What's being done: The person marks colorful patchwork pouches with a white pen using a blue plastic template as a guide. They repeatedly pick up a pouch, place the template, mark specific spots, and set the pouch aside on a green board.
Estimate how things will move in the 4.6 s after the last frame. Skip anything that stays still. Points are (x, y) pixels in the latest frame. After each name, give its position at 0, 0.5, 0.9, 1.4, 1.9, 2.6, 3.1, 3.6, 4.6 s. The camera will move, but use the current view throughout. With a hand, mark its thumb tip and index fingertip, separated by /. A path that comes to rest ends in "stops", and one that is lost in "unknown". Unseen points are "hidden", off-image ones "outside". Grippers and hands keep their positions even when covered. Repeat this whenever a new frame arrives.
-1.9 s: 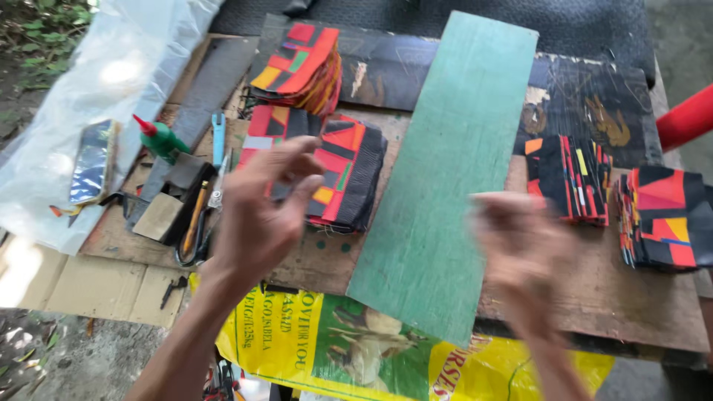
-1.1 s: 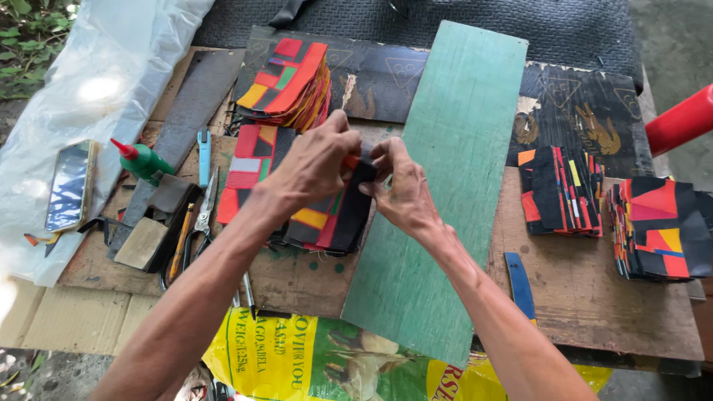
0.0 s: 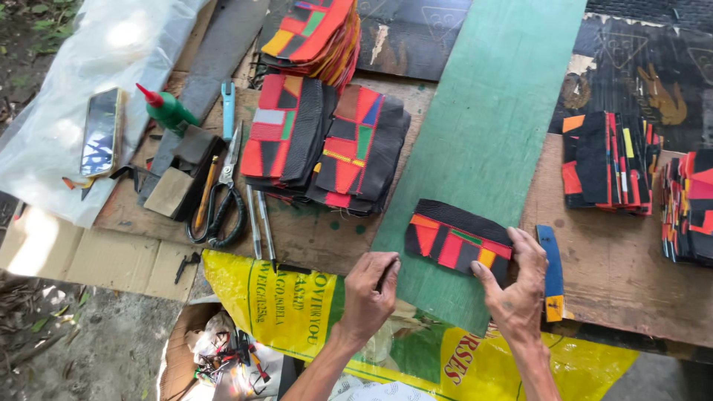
patchwork pouch with yellow patch and thin green strip: (459, 241) (467, 237) (457, 271) (452, 245) stops
blue template with yellow tip: (550, 273) (554, 260) (571, 254) (512, 224) (477, 214) (467, 224) (465, 223) (461, 225) (452, 227)
left hand: (392, 267)/(391, 256) (432, 233)/(430, 196) (427, 233)/(444, 221) (467, 209)/(474, 178) (446, 204)/(452, 200) (444, 213)/(449, 207) (438, 209)/(444, 207) (432, 203)/(440, 203) (263, 235)/(249, 241)
right hand: (475, 265)/(510, 230) (543, 274)/(573, 254) (570, 264)/(571, 255) (517, 238)/(518, 222) (469, 284)/(517, 219) (479, 281)/(534, 230) (481, 281)/(497, 240) (482, 284)/(497, 240) (479, 285)/(482, 237)

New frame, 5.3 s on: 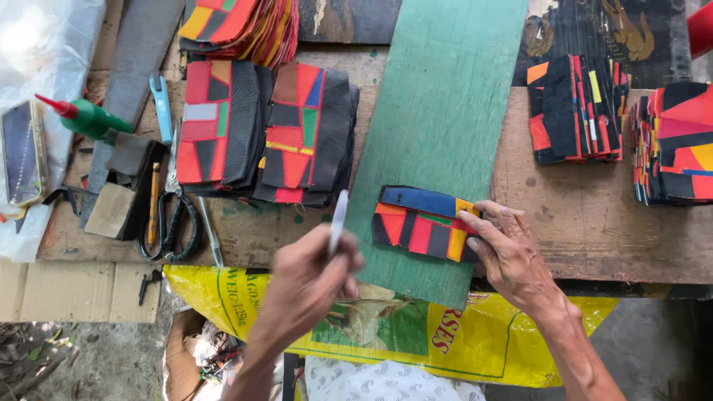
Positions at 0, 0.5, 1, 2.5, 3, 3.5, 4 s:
white pen: (338, 226) (394, 187) (394, 186) (397, 186) (400, 139) (385, 172) (393, 178)
left hand: (346, 258)/(351, 258) (390, 200)/(394, 186) (389, 198)/(393, 185) (383, 198)/(393, 184) (423, 167)/(426, 167) (400, 188)/(397, 181) (402, 193)/(400, 185)
right hand: (473, 241)/(464, 213) (498, 211)/(483, 199) (483, 216)/(481, 203) (475, 226)/(443, 205) (447, 244)/(422, 202) stops

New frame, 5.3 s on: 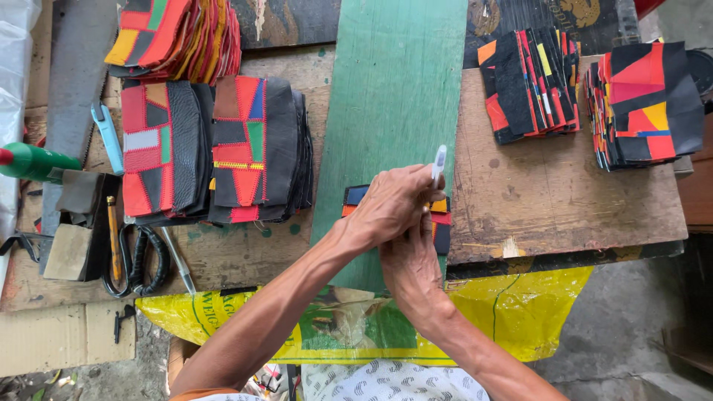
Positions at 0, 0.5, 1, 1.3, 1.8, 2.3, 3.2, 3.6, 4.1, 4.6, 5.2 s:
blue template with yellow tip: (397, 198) (397, 198) (397, 198) (397, 198) (397, 198) (397, 198) (397, 198) (397, 198) (397, 198) (397, 198) (442, 167)
white pen: (437, 174) (444, 188) (352, 130) (343, 141) (422, 159) (427, 143) (339, 164) (345, 171) (349, 175) (345, 176) (309, 192)
left hand: (433, 193)/(431, 184) (430, 202)/(439, 187) (359, 151)/(355, 149) (348, 163)/(346, 159) (402, 175)/(403, 168) (439, 168)/(435, 167) (346, 175)/(340, 174) (349, 179)/(342, 175) (348, 188)/(345, 181) (347, 193)/(340, 189) (343, 194)/(344, 194)
right hand: (389, 247)/(389, 213) (388, 247)/(386, 221) (394, 237)/(379, 196) (394, 238)/(372, 195) (390, 240)/(380, 206) (389, 241)/(379, 208) (393, 236)/(372, 193) (392, 238)/(369, 194) (392, 237)/(370, 194) (405, 236)/(381, 194) (450, 179)/(454, 171)

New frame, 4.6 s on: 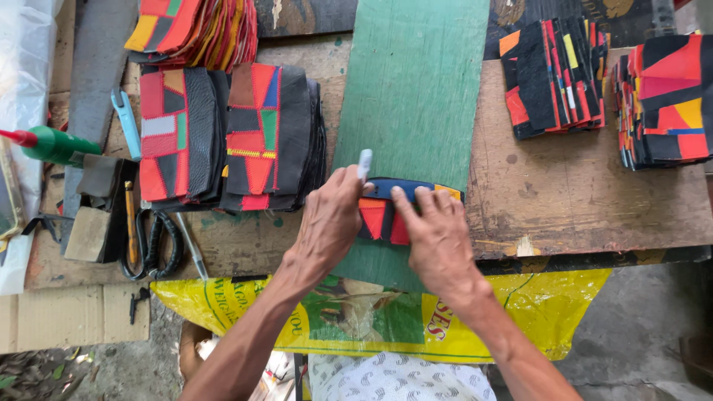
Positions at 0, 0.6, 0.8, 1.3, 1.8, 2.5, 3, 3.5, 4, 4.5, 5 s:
blue template with yellow tip: (411, 190) (466, 164) (479, 176) (476, 176) (475, 174) (508, 172) (499, 118) (502, 167) (500, 164) stops
white pen: (363, 169) (327, 185) (333, 175) (344, 174) (370, 169) (358, 210) (339, 214) (401, 167) (408, 170) (410, 160) (451, 184)
left hand: (365, 187)/(358, 182) (361, 188)/(362, 188) (364, 177)/(365, 178) (370, 182)/(367, 178) (383, 187)/(378, 181) (376, 196)/(375, 184) (377, 213)/(376, 207) (430, 177)/(432, 179) (435, 181)/(434, 178) (434, 173)/(436, 173) (448, 188)/(456, 177)
right hand: (423, 233)/(399, 189) (472, 175)/(478, 167) (481, 185)/(484, 180) (479, 187)/(483, 183) (474, 198)/(475, 182) (515, 195)/(536, 184) (523, 143)/(532, 124) (505, 194)/(503, 185) (500, 192)/(500, 182) stops

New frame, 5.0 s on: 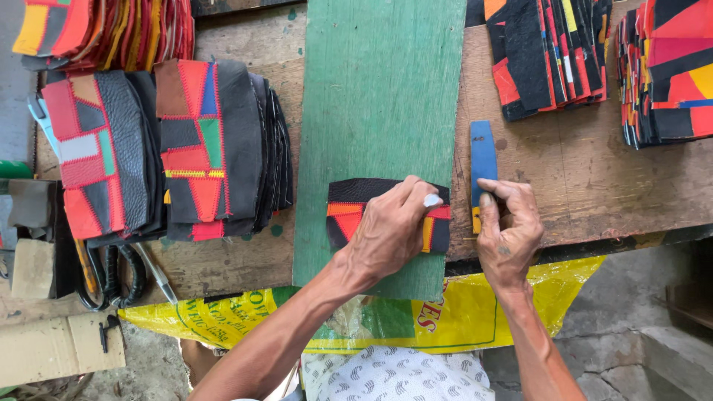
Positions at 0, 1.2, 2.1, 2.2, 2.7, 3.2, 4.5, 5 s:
patchwork pouch with yellow patch and thin green strip: (388, 216) (362, 95) (373, 91) stops
patchwork pouch with brown, blue and green patches: (207, 141) (207, 141) (178, 173) (194, 155) (384, 200) (382, 206) stops
blue template with yellow tip: (483, 176) hidden (472, 207) (472, 207) (491, 191) (403, 193) (380, 183) (383, 185)
white pen: (429, 202) (194, 85) (169, 89) (106, 95) (316, 181) (406, 160) (376, 145) (379, 145)
left hand: (427, 206)/(434, 194) (191, 149)/(142, 78) (132, 127)/(123, 109) (88, 159)/(97, 138) (335, 202)/(331, 214) (372, 185)/(376, 169) (351, 176)/(353, 170) (349, 176)/(352, 169)
right hand: (483, 198)/(483, 184) (406, 143)/(414, 121) (262, 214)/(283, 151) (357, 205)/(358, 172) (491, 208)/(511, 181) (427, 187)/(438, 155) (454, 196)/(439, 180) (442, 188)/(435, 171)

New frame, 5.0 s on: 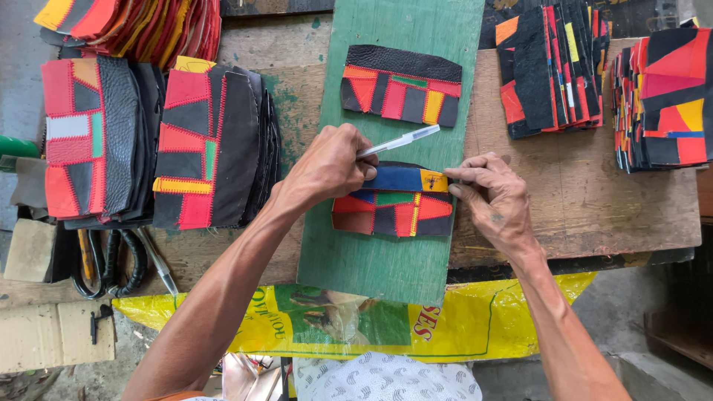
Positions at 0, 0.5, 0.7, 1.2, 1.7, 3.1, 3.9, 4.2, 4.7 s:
white pen: (398, 143) (399, 143) (402, 148) (402, 149) (400, 149) (445, 128) (490, 150) (476, 135) (431, 122)
left hand: (366, 170)/(369, 165) (369, 169)/(371, 161) (366, 171)/(370, 160) (360, 171)/(366, 160) (362, 172)/(367, 162) (463, 159)/(458, 157) (458, 171)/(460, 170) (457, 158)/(462, 161) (431, 156)/(433, 150)
right hand: (454, 189)/(449, 172) (456, 189)/(449, 173) (456, 187)/(449, 174) (455, 188)/(448, 173) (453, 190)/(447, 173) (390, 226)/(386, 191) (388, 230)/(389, 198) (389, 227)/(387, 192) (393, 224)/(378, 191)

